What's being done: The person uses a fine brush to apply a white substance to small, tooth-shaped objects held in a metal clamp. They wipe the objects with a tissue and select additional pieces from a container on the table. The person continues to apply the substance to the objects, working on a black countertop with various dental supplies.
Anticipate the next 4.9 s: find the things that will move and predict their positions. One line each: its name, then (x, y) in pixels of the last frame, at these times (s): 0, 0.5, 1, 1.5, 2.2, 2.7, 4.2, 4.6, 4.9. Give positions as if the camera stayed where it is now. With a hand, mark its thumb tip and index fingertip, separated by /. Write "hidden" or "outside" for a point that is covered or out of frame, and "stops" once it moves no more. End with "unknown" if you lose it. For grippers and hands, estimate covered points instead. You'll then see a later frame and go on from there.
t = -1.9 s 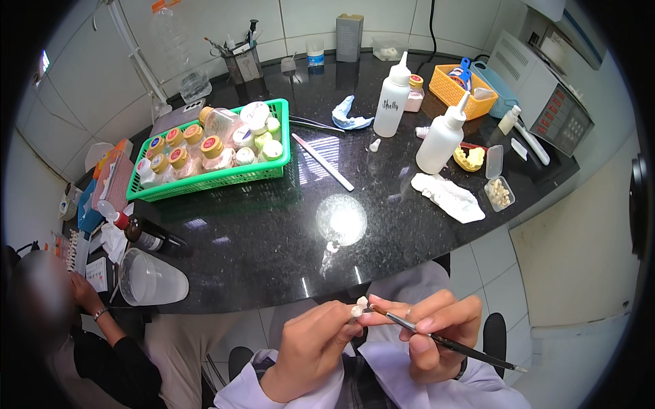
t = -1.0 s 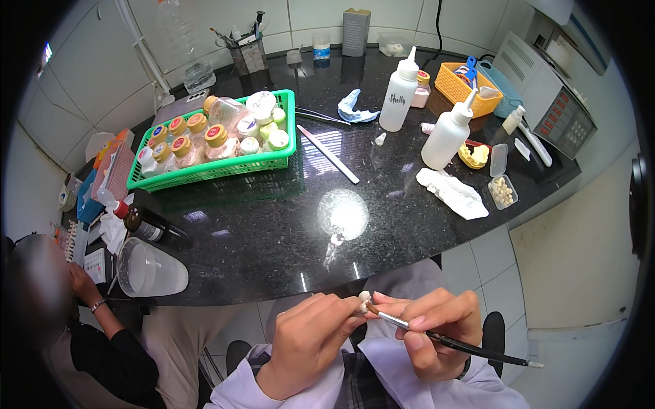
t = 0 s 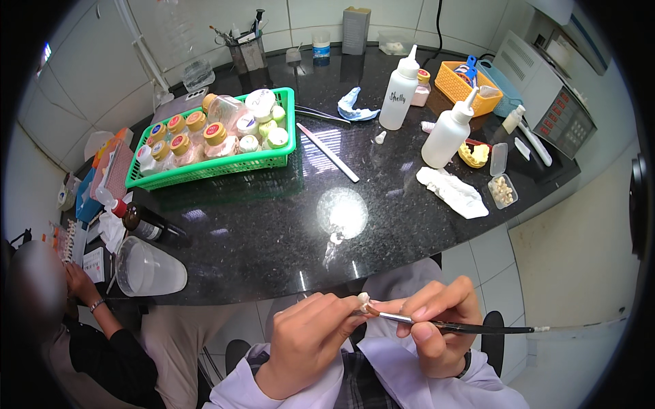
fine black-handled brush: (456, 328) (459, 321) (436, 344) (439, 343) (463, 285) (451, 245) (446, 243) stops
metal clamp with white tooth-shaped pieces: (364, 304) (355, 308) (341, 297) (344, 298) (325, 289) (332, 305) (334, 307) (338, 307) (339, 311)
left hand: (364, 315)/(354, 310) (357, 314)/(354, 298) (346, 305)/(341, 292) (346, 305)/(342, 287) (348, 298)/(349, 294) (357, 311)/(357, 308) (357, 310)/(356, 309) (363, 312)/(361, 308) (362, 314)/(362, 309)
right hand: (413, 328)/(425, 310) (427, 325)/(437, 302) (381, 337)/(400, 318) (377, 331)/(395, 314) (416, 259)/(420, 248) (401, 212)/(402, 206) (394, 216)/(394, 211) stops

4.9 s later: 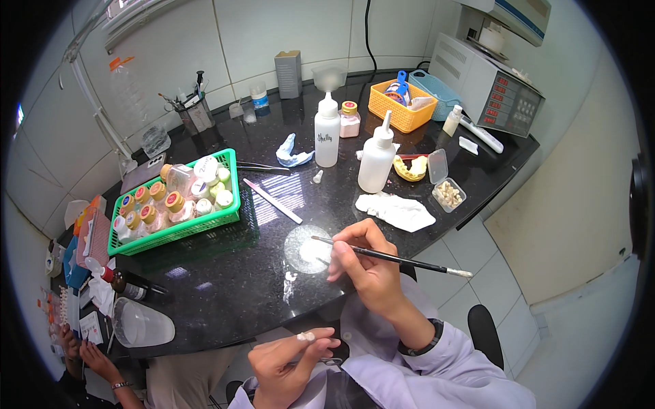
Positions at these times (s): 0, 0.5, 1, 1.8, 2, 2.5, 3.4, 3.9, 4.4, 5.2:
fine black-handled brush: (392, 258) (393, 256) (393, 256) (393, 255) (392, 257) (392, 257) (393, 259) (382, 295) (378, 295) (380, 320)
metal clamp with white tooth-shaped pieces: (305, 337) (308, 336) (308, 337) (304, 333) (300, 332) (301, 332) (307, 333) (320, 334) (299, 309) (311, 316)
left hand: (326, 336)/(327, 333) (329, 336)/(329, 331) (327, 337)/(327, 334) (323, 337)/(325, 327) (322, 337)/(323, 327) (322, 333)/(323, 330) (326, 334)/(328, 328) (326, 335)/(331, 329) (302, 319)/(314, 327) (314, 326)/(320, 323)

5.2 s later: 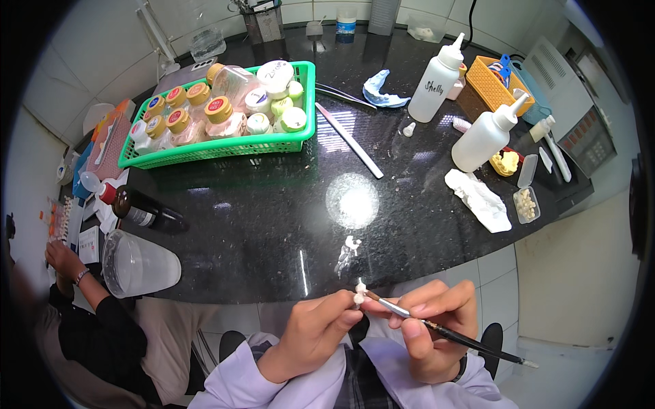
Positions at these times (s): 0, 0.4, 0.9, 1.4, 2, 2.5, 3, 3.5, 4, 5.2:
fine black-handled brush: (449, 333) (453, 330) (453, 328) (455, 321) (450, 325) (448, 329) (449, 334) (451, 333) (451, 335) (447, 324)
right hand: (397, 327)/(420, 307) (400, 324)/(423, 304) (402, 324)/(426, 301) (409, 319)/(429, 299) (398, 318)/(421, 298) (397, 320)/(416, 300) (398, 322)/(419, 301) (401, 321)/(421, 302) (399, 321)/(417, 300) (398, 314)/(414, 297)

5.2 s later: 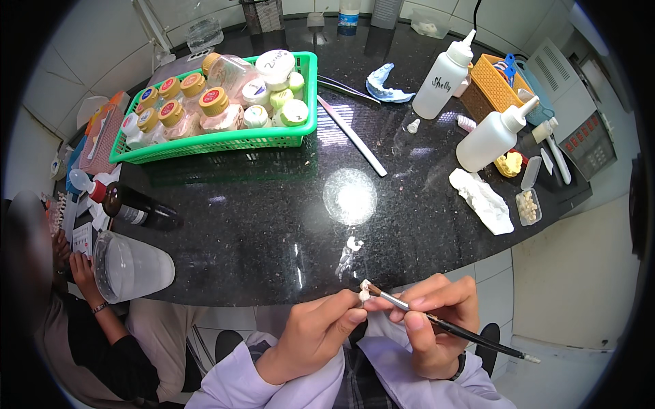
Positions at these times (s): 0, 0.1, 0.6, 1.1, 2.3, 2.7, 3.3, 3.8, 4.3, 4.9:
fine black-handled brush: (452, 328) (452, 329) (458, 295) (449, 285) (449, 314) (432, 342) (432, 333) (425, 335) (421, 333) (426, 321)
metal clamp with white tooth-shaped pieces: (364, 294) (366, 295) (358, 295) (295, 277) (335, 284) (343, 287) (341, 286) (344, 290) (350, 297) (352, 298)
left hand: (365, 312)/(359, 308) (366, 311)/(361, 309) (358, 310)/(355, 312) (298, 299)/(320, 311) (338, 307)/(348, 307) (348, 307)/(358, 304) (343, 307)/(356, 314) (345, 310)/(361, 320) (350, 316)/(366, 327) (351, 317)/(366, 328)
right hand: (403, 318)/(419, 300) (401, 319)/(417, 301) (418, 284)/(426, 271) (390, 265)/(394, 254) (410, 303)/(425, 286) (377, 326)/(395, 308) (380, 316)/(395, 304) (375, 320)/(390, 305) (372, 322)/(386, 310) (385, 307)/(402, 292)

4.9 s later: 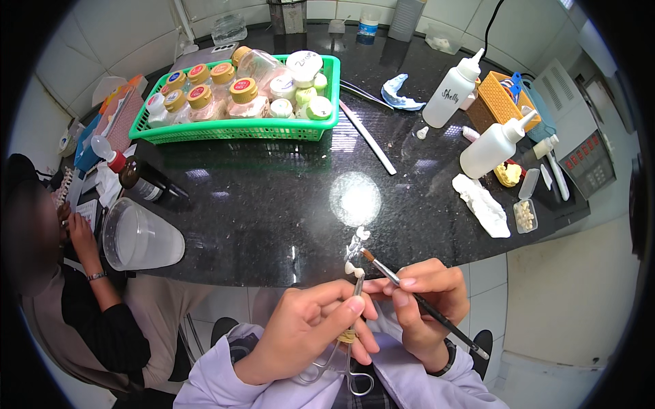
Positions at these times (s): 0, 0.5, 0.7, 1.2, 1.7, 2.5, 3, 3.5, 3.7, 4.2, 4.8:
fine black-handled brush: (428, 308) (450, 268) (456, 261) (462, 252) (459, 242) (461, 253) (467, 234) (461, 242) stops
metal clamp with white tooth-shaped pieces: (359, 282) (320, 259) (325, 257) (331, 257) (331, 257) (336, 256) (395, 337) (392, 323) (374, 323) (355, 319) (358, 315)
left hand: (357, 300)/(370, 314) (324, 275)/(337, 288) (329, 274)/(341, 287) (333, 272)/(344, 286) (333, 272)/(346, 285) (338, 277)/(349, 290) (375, 361)/(386, 360) (382, 341)/(389, 344) (372, 338)/(381, 340) (355, 332)/(362, 337) (355, 329)/(367, 331)
right hand: (389, 294)/(406, 279) (393, 255)/(394, 243) (398, 249)/(398, 242) (403, 243)/(401, 236) (402, 236)/(399, 232) (412, 237)/(416, 228) (407, 228)/(410, 223) (403, 237)/(405, 231) (398, 239)/(400, 235) stops

